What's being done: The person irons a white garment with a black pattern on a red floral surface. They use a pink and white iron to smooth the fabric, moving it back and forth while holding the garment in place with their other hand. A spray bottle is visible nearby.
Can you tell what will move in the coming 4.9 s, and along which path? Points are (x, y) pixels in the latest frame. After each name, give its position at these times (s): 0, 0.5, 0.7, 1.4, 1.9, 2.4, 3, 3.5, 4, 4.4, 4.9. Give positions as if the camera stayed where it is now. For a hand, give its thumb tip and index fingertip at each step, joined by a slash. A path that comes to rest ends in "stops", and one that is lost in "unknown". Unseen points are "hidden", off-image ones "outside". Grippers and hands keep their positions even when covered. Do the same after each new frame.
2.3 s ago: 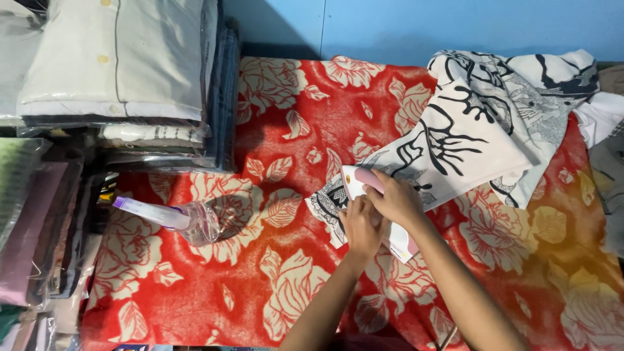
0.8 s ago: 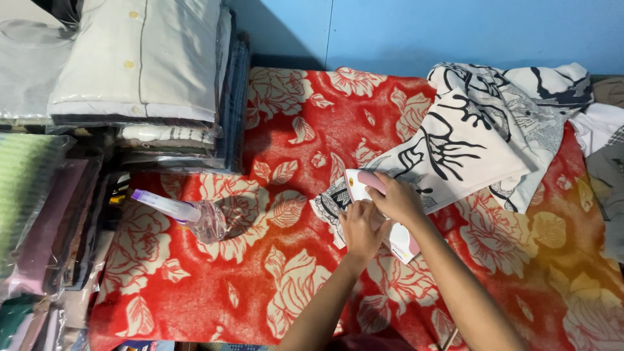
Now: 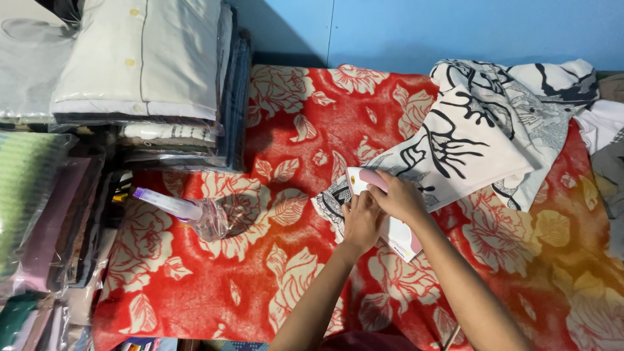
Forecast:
pink and white iron: (385, 212) (386, 206) (388, 212) (383, 211) (382, 211) (366, 204) (418, 222) (416, 218) (405, 220) (374, 214) (362, 232)
left hand: (386, 216)/(380, 212) (356, 221)/(351, 207) (340, 227)/(317, 217) (341, 226)/(332, 228) (333, 214)/(314, 209) (327, 214)/(322, 220) (352, 211)/(356, 183) (369, 211)/(366, 185) (354, 225)/(337, 199) (340, 234)/(321, 209) (318, 231)/(309, 215)
right hand: (371, 187)/(376, 174) (376, 178)/(381, 167) (374, 190)/(373, 175) (367, 189)/(369, 174) (367, 189)/(369, 174) (351, 178)/(355, 163) (406, 193)/(414, 180) (408, 189)/(418, 178) (393, 202)/(391, 185) (358, 192)/(357, 179) (344, 213)/(344, 196)

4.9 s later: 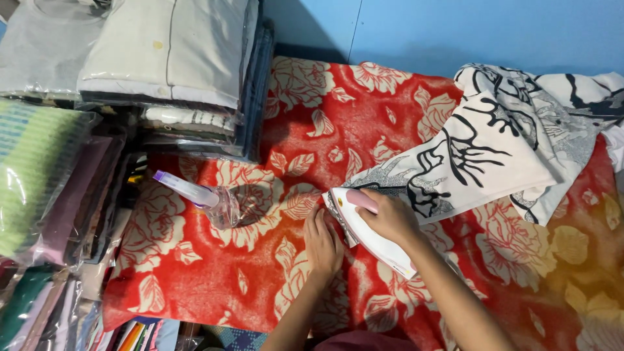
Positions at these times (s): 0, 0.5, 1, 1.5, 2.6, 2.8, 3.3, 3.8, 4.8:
pink and white iron: (375, 230) (362, 228) (365, 233) (374, 240) (376, 237) (376, 242) (373, 241) (351, 216) (400, 257)
left hand: (331, 226)/(323, 209) (322, 226)/(319, 212) (308, 232)/(307, 217) (310, 234)/(305, 216) (310, 231)/(305, 216) (309, 231)/(305, 218) (310, 229)/(305, 219) (308, 225)/(304, 218) (332, 200)/(319, 197)
right hand: (359, 209)/(360, 192) (347, 212)/(344, 194) (352, 214)/(348, 195) (358, 227)/(353, 206) (361, 213)/(364, 196) (357, 223)/(357, 204) (355, 220)/(358, 204) (330, 191)/(337, 177) (382, 243)/(384, 222)

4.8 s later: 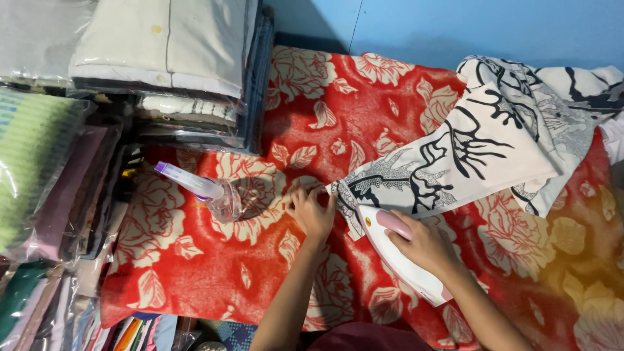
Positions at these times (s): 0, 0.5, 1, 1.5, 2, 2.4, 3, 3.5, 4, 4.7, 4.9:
pink and white iron: (405, 252) (402, 259) (371, 228) (378, 238) (400, 271) (374, 230) (365, 222) (391, 258) (367, 224) (389, 248) (407, 268)
left hand: (334, 195)/(321, 192) (331, 191)/(325, 191) (321, 183)/(318, 185) (328, 186)/(322, 186) (330, 186)/(325, 187) (324, 188)/(322, 187) (318, 195)/(315, 196) (316, 197)/(316, 198) (313, 196)/(314, 200) (313, 192)/(314, 187) (318, 193)/(318, 184)
right hand: (387, 237)/(388, 216) (389, 250)/(387, 229) (356, 203)/(362, 191) (361, 215)/(367, 200) (384, 253)/(391, 229) (356, 204)/(365, 192) (347, 195)/(353, 180) (375, 243)/(375, 221) (349, 203)/(354, 187) (372, 229)/(373, 209) (390, 254)/(386, 230)

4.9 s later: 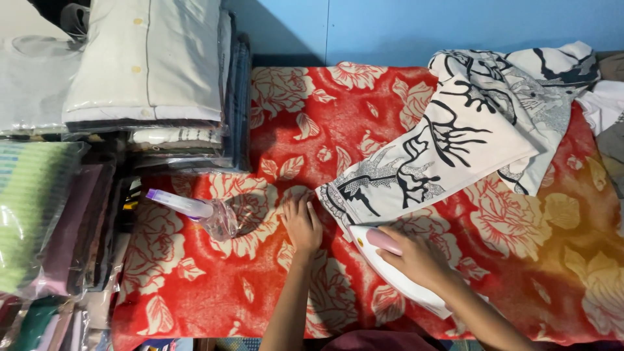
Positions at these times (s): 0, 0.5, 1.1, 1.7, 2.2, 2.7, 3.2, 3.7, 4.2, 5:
pink and white iron: (400, 267) (427, 234) (402, 199) (404, 210) (483, 264) (501, 266) (484, 247) (484, 247) (484, 247) (499, 254)
white garment with black pattern: (484, 129) (484, 129) (484, 129) (484, 129) (487, 135) (460, 156) (450, 158) (460, 90) (464, 129) (454, 145)
left hand: (309, 204)/(308, 195) (332, 209)/(320, 190) (330, 207)/(317, 191) (334, 208)/(318, 195) (340, 199)/(306, 202) (258, 252)/(248, 257) (250, 264)/(240, 226) (272, 178)/(272, 177) (284, 213)/(279, 199) (276, 235)/(255, 246)
right hand: (382, 255)/(377, 232) (412, 206)/(416, 191) (383, 174)/(389, 162) (384, 190)/(385, 172) (471, 233)/(476, 220) (497, 228)/(499, 221) (443, 124)/(427, 108) (520, 23)/(525, 19) (558, 117)/(558, 114) (492, 242)/(502, 221)

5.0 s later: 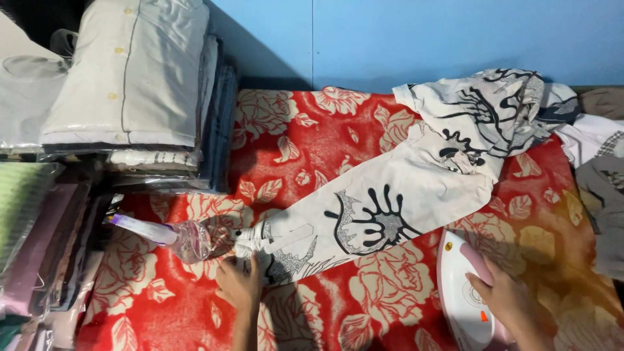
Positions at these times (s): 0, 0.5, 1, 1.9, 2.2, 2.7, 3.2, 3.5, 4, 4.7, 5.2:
pink and white iron: (473, 291) (520, 295) (503, 294) (503, 294) (503, 294) (503, 294) (503, 294) (514, 286) (422, 230) (397, 234) (404, 238)
white garment with black pattern: (434, 175) (453, 186) (434, 181) stops
clear spray bottle with purple nozzle: (175, 238) (175, 238) (175, 238) (433, 284) (460, 337) (380, 318) (219, 256) (195, 251) (187, 255) stops
left hand: (255, 254)/(235, 264) (258, 248)/(249, 255) (254, 248)/(244, 258) (250, 248)/(243, 241) (245, 241)/(241, 243) (260, 259)/(250, 243) (247, 252)/(228, 247) (214, 244)/(184, 247) (325, 256)/(302, 232) (290, 268)/(263, 249) (312, 271)/(292, 245)
right hand: (470, 276)/(482, 255) (518, 271)/(536, 260) (448, 234)/(472, 212) (427, 261)/(432, 249) (453, 310)/(472, 285) (373, 305)/(369, 285) (424, 261)/(457, 230) (518, 264)/(540, 274) (419, 215)/(430, 221) (384, 229)/(399, 218) (395, 228)/(406, 230)

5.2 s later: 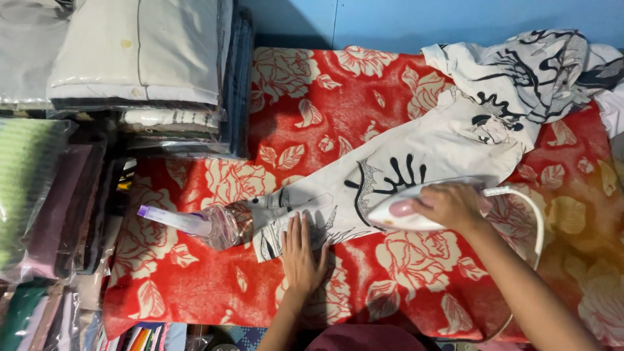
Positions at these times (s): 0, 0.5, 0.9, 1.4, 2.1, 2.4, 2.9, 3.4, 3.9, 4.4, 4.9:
pink and white iron: (426, 207) (445, 201) (439, 213) (434, 216) (423, 224) (418, 213) (408, 220) (390, 220) (365, 222) (376, 224) (419, 180)
left hand: (328, 242)/(307, 216) (348, 256)/(338, 221) (351, 258)/(334, 219) (351, 258)/(334, 220) (296, 244)/(282, 218) (298, 243)/(284, 218) (294, 245)/(282, 219) (284, 247)/(274, 221) (278, 249)/(265, 219) (279, 227)/(267, 206) (272, 201)/(259, 200)
right hand: (412, 197)/(422, 199) (430, 189)/(447, 193) (423, 208)/(438, 214) (417, 211)/(434, 217) (405, 222)/(422, 228) (404, 201)/(425, 209) (390, 218)/(411, 220) (372, 216)/(393, 218) (345, 218)/(364, 220) (363, 225)/(379, 222) (407, 170)/(422, 173)

